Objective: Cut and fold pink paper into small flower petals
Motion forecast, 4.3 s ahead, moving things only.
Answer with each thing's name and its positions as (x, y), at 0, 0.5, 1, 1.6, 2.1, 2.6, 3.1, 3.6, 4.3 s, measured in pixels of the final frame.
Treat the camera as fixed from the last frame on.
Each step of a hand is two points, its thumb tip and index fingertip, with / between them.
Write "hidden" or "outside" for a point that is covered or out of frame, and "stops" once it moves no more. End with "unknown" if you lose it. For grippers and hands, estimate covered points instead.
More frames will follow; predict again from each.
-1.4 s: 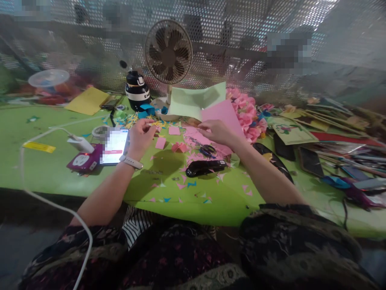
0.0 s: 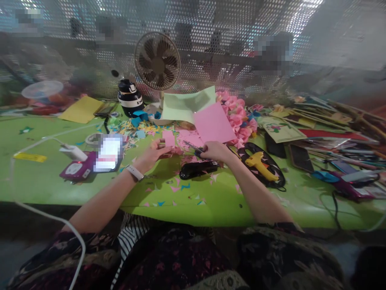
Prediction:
dark-handled scissors: (197, 148) (201, 146) (199, 146) (187, 152) stops
left hand: (172, 147)/(169, 142) (174, 146)/(171, 146) (174, 144)/(170, 145) (174, 142)/(172, 145) (177, 145)/(176, 148) (178, 146)/(176, 148) (171, 142)/(171, 145) (171, 143)/(171, 145) (173, 145)/(173, 148)
right hand: (202, 155)/(204, 156) (206, 152)/(206, 151) (197, 153)/(200, 151) (187, 162)/(194, 160) stops

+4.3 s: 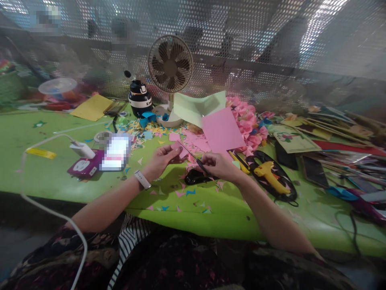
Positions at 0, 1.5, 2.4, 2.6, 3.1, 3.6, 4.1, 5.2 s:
dark-handled scissors: (196, 160) (196, 165) (214, 153) (214, 152) (212, 152) (209, 153) stops
small pink paper piece: (180, 149) (181, 152) (169, 140) (175, 145) (177, 150) (179, 150) (183, 150) (191, 161)
thin blue pen-like tool: hidden hidden (209, 162) (209, 162) (209, 162) (207, 156) (208, 149) (213, 157)
left hand: (182, 149)/(181, 152) (179, 148)/(182, 145) (172, 142)/(171, 141) (177, 145)/(175, 148) (182, 149)/(177, 154) (182, 149)/(180, 151) (184, 149)/(184, 151) (190, 161)/(193, 160)
right hand: (194, 169)/(203, 169) (194, 170)/(203, 172) (211, 155)/(214, 157) (211, 153)/(214, 155) (212, 154)/(215, 155) (210, 163)/(209, 162) (202, 155)/(201, 151) (203, 163)/(205, 164)

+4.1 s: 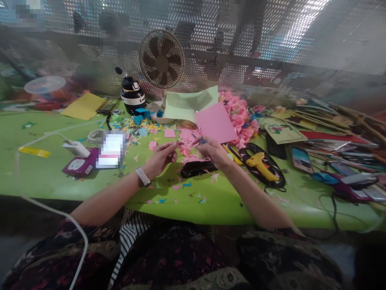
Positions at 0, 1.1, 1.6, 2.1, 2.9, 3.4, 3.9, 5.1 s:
small pink paper piece: (178, 144) (186, 155) (182, 148) (183, 149) (184, 152) (180, 149) stops
thin blue pen-like tool: (201, 143) (207, 150) (203, 145) (199, 149) (193, 155) stops
left hand: (178, 143)/(179, 146) (184, 154)/(188, 153) (180, 147)/(182, 148) (182, 149)/(184, 149) (183, 153)/(184, 155) (180, 148)/(177, 155) (179, 149)/(178, 150) (181, 149)/(179, 149)
right hand: (196, 148)/(195, 145) (197, 156)/(199, 156) (202, 137)/(200, 147) (189, 148)/(193, 157) (188, 152)/(187, 158) (183, 159)/(181, 153) (185, 158)/(179, 155) (187, 156)/(182, 151)

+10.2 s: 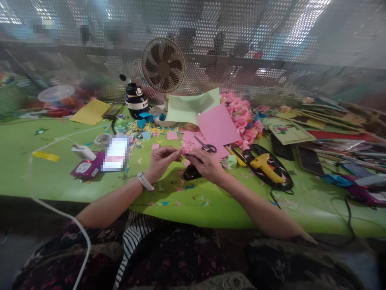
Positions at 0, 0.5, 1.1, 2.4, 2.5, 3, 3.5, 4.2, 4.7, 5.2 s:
small pink paper piece: (183, 151) (183, 151) (183, 151) (185, 152) (186, 153) (192, 158) (190, 155) (185, 153) stops
thin blue pen-like tool: (192, 156) (192, 157) (192, 157) (198, 152) (196, 156) (202, 150) (204, 148) (205, 154) (202, 158) (199, 158)
left hand: (183, 153)/(180, 154) (184, 153)/(181, 153) (181, 152)/(180, 152) (182, 154)/(183, 155) (183, 155)/(183, 157) (188, 160)/(190, 155) (188, 158)/(190, 156) (183, 153)/(184, 152) (182, 154)/(183, 153) (182, 156)/(182, 156)
right hand: (187, 158)/(183, 156) (187, 158)/(184, 155) (187, 158)/(185, 157) (190, 154)/(189, 157) (187, 160)/(187, 163) (192, 151)/(193, 154) (195, 148)/(197, 150) (194, 149)/(200, 161) (190, 155)/(198, 164) (189, 156)/(201, 166)

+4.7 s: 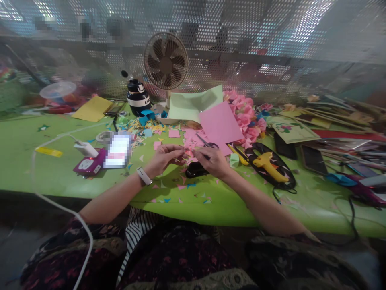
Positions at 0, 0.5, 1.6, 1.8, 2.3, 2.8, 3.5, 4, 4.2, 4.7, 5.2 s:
thin blue pen-like tool: (204, 155) (202, 156) (194, 155) stops
right hand: (193, 152)/(200, 162) (192, 154)/(204, 164) (190, 154)/(186, 153) (191, 153)/(187, 153) (187, 159)/(186, 152) (191, 156)/(184, 153) (191, 156)/(185, 154) (191, 155)/(186, 152) (189, 158)/(187, 152) (192, 154)/(185, 152) (192, 154)/(188, 154)

